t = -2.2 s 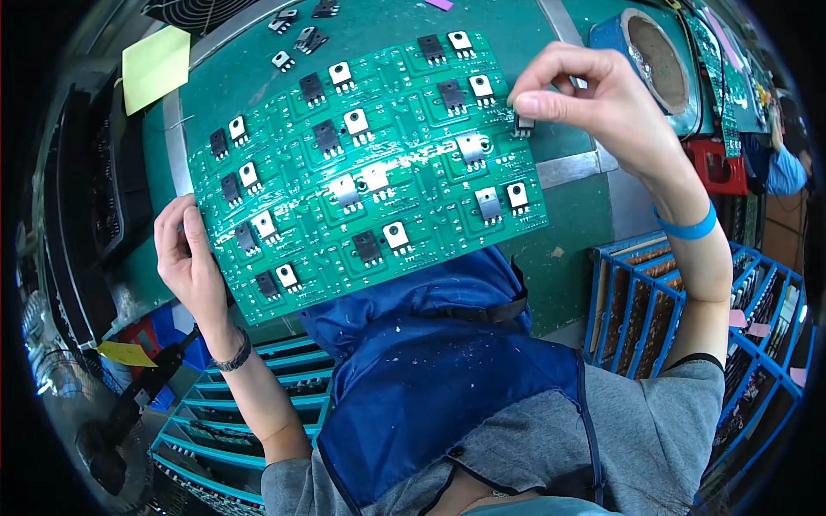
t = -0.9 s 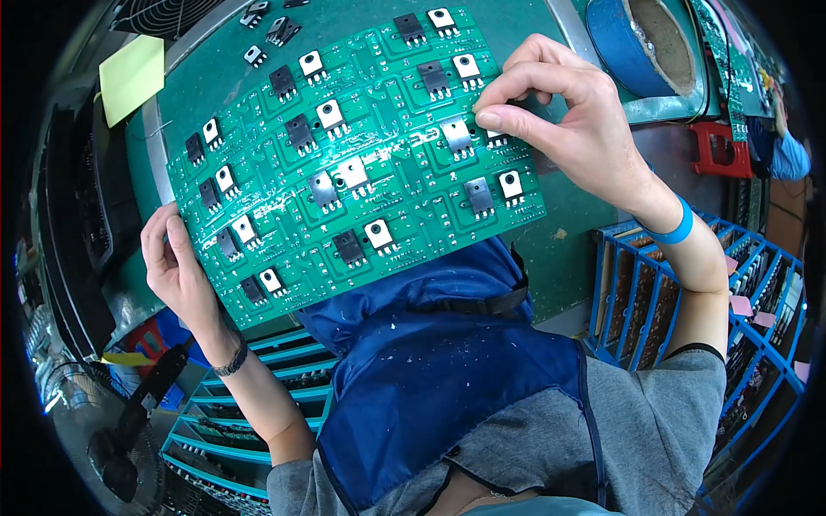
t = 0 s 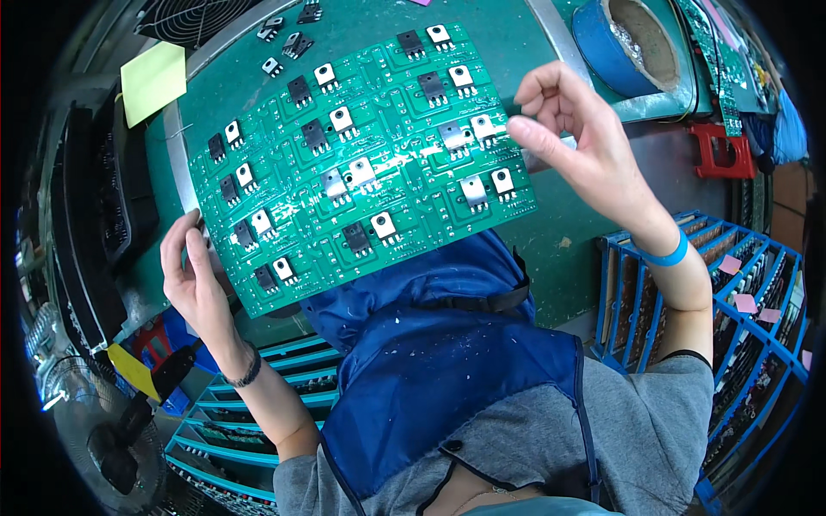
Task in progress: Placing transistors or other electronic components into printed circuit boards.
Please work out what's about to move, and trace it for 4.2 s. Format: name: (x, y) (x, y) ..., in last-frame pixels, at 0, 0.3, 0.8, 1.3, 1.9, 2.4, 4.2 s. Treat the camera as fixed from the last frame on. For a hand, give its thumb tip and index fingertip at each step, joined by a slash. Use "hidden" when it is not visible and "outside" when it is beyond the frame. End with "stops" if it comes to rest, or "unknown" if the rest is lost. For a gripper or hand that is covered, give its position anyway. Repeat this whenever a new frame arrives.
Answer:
large green circuit board panel: (359, 165) (358, 161) (356, 164) (360, 166) (343, 183) (297, 207) hidden
silver-backed transistor: (483, 128) (482, 124) (485, 125) (515, 118) (540, 127) (542, 129) hidden
left hand: (192, 232)/(193, 215) (217, 240)/(209, 220) (216, 238)/(219, 229) (217, 246)/(228, 223) (218, 270)/(226, 224) (190, 313)/(193, 258) unknown
right hand: (510, 131)/(525, 104) (495, 153)/(516, 113) (492, 104)/(505, 91) (518, 107)/(522, 106) (547, 118)/(551, 111) (562, 101)/(551, 98) unknown

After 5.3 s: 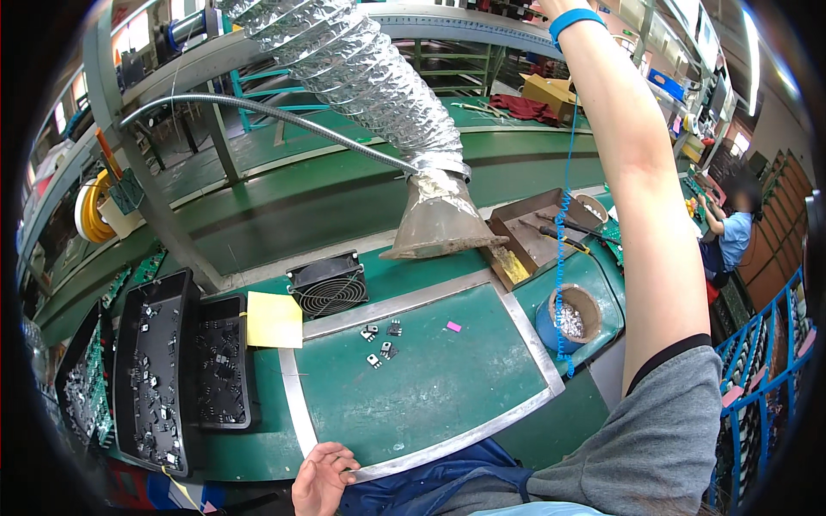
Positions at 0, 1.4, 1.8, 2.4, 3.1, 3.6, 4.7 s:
left hand: (306, 460)/(334, 443) (294, 505)/(307, 484) (289, 511)/(302, 488) outside unknown
right hand: outside (509, 4)/outside (498, 18)/outside (571, 452)/(561, 454) (424, 440)/(424, 442) (436, 445)/(434, 446) (434, 455)/(434, 453)

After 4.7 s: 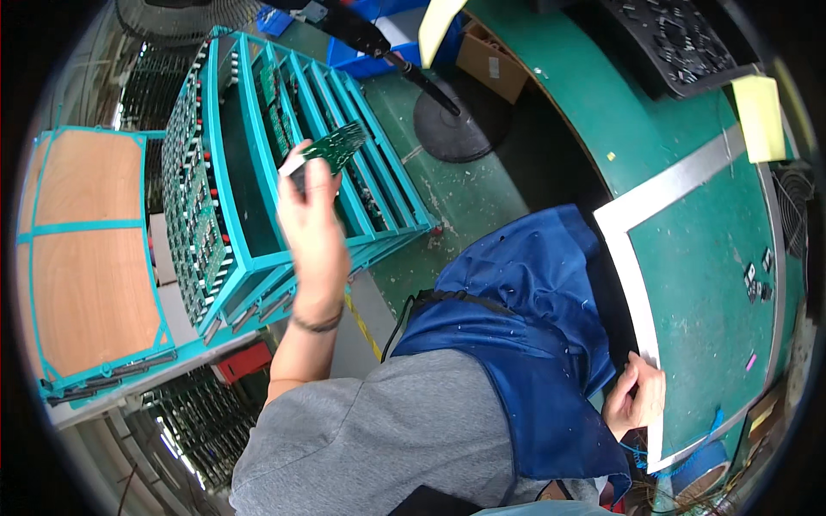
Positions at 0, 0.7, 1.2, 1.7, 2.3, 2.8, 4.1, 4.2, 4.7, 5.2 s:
narrow green circuit board strip: (330, 150) (660, 311) (680, 316) stops
silver-backed transistor: hidden (762, 300) (762, 300) (762, 300) (756, 290) (755, 382) (713, 410) stops
silver-backed transistor: (745, 269) (745, 269) (745, 269) (745, 269) (744, 265) (749, 253) (753, 281) (732, 335) (708, 340) (708, 342)
left hand: (313, 160)/(311, 141) (681, 221)/(692, 213) (660, 281)/(715, 256) (723, 268)/(757, 265) (737, 274)/(752, 259) (746, 252)/(751, 247) (760, 271)/(760, 260) (737, 320)/(743, 311) (708, 327)/(714, 321) (708, 328)/(714, 320)
right hand: (637, 360)/(636, 355) (694, 423)/(697, 404) (696, 414)/(718, 413) outside (754, 286)/(760, 288) (754, 376)/(756, 369) (716, 398)/(716, 393) stops

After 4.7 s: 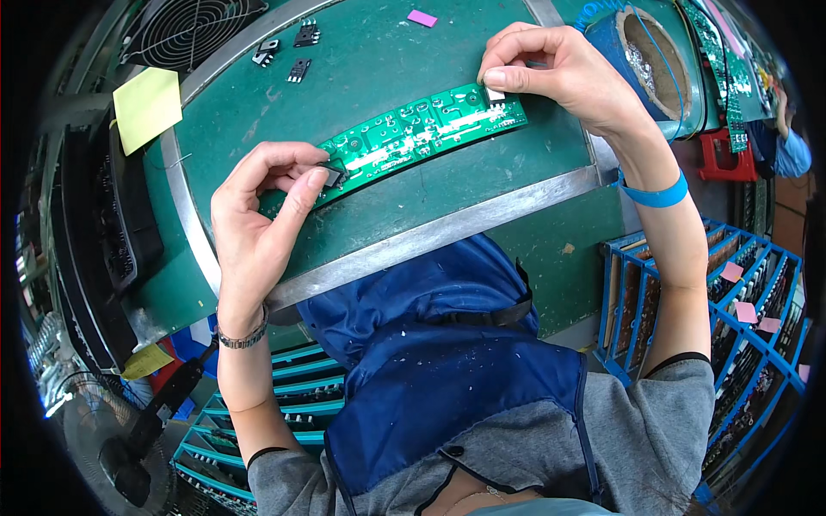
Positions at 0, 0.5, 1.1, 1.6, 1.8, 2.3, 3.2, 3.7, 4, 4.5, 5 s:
silver-backed transistor: (330, 177) (334, 176) (327, 161) (373, 143) (371, 138) (368, 139) (362, 140) (362, 140) (362, 140) hidden hidden
silver-backed transistor: hidden hidden hidden hidden hidden hidden hidden hidden (322, 126) (284, 184) (285, 183)
black and silver transistor: (298, 71) (298, 71) (298, 71) (298, 71) (298, 71) (298, 71) (273, 87) (261, 95) (250, 101) (227, 111) hidden
left hand: (322, 174)/(319, 159) (324, 173)/(319, 157) (321, 155)/(319, 142) (370, 129)/(364, 121) (368, 124)/(365, 117) (366, 125)/(364, 118) (304, 66)/(281, 54) (262, 95)/(258, 81) (258, 100)/(249, 88) (236, 104)/(233, 88) (233, 98)/(231, 83)
right hand: (488, 81)/(489, 83) (485, 92)/(484, 79) (487, 94)/(476, 67) (491, 86)/(483, 69) (490, 85)/(482, 68) (491, 87)/(483, 71) (356, 53)/(346, 31) (327, 23)/(329, 11) (311, 104)/(318, 96) (263, 182)/(283, 166) (263, 181)/(279, 165)

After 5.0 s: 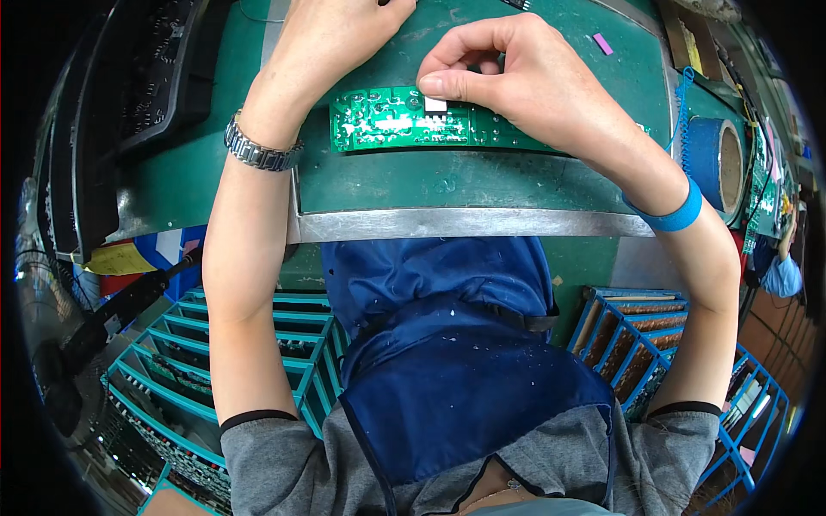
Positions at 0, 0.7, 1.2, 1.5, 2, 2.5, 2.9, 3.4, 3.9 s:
right hand: (420, 87)/(432, 83) (426, 90)/(436, 83) (433, 83)/(438, 75) (434, 82)/(438, 80) (435, 82)/(439, 80) (435, 84)/(440, 76) (433, 79)/(439, 74) (433, 87)/(445, 80) (421, 104)/(423, 63)

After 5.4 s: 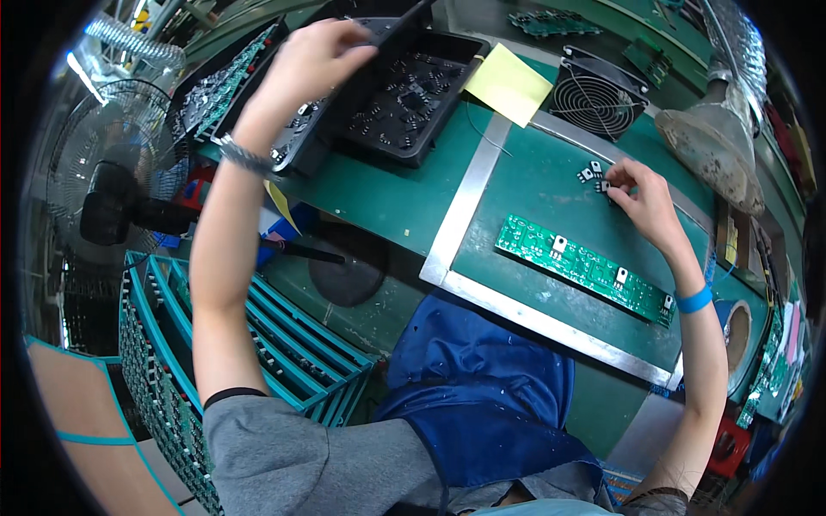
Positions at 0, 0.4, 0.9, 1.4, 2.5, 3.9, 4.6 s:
black transistor: hidden hidden hidden hidden (606, 190) (660, 295) (652, 295)
black transistor: hidden hidden hidden hidden hidden (527, 168) (510, 178)
left hand: (366, 61)/(356, 38) (322, 98)/(298, 74) (404, 108)/(434, 74) (412, 121)/(423, 91) (557, 195)/(573, 172) (532, 162)/(541, 151) (507, 162)/(517, 154)
right hand: (613, 192)/(613, 174) (630, 219)/(631, 200) (621, 247)/(625, 222) (640, 280)/(645, 257) (595, 193)/(600, 180) (665, 293)/(665, 286) (658, 289)/(655, 288)

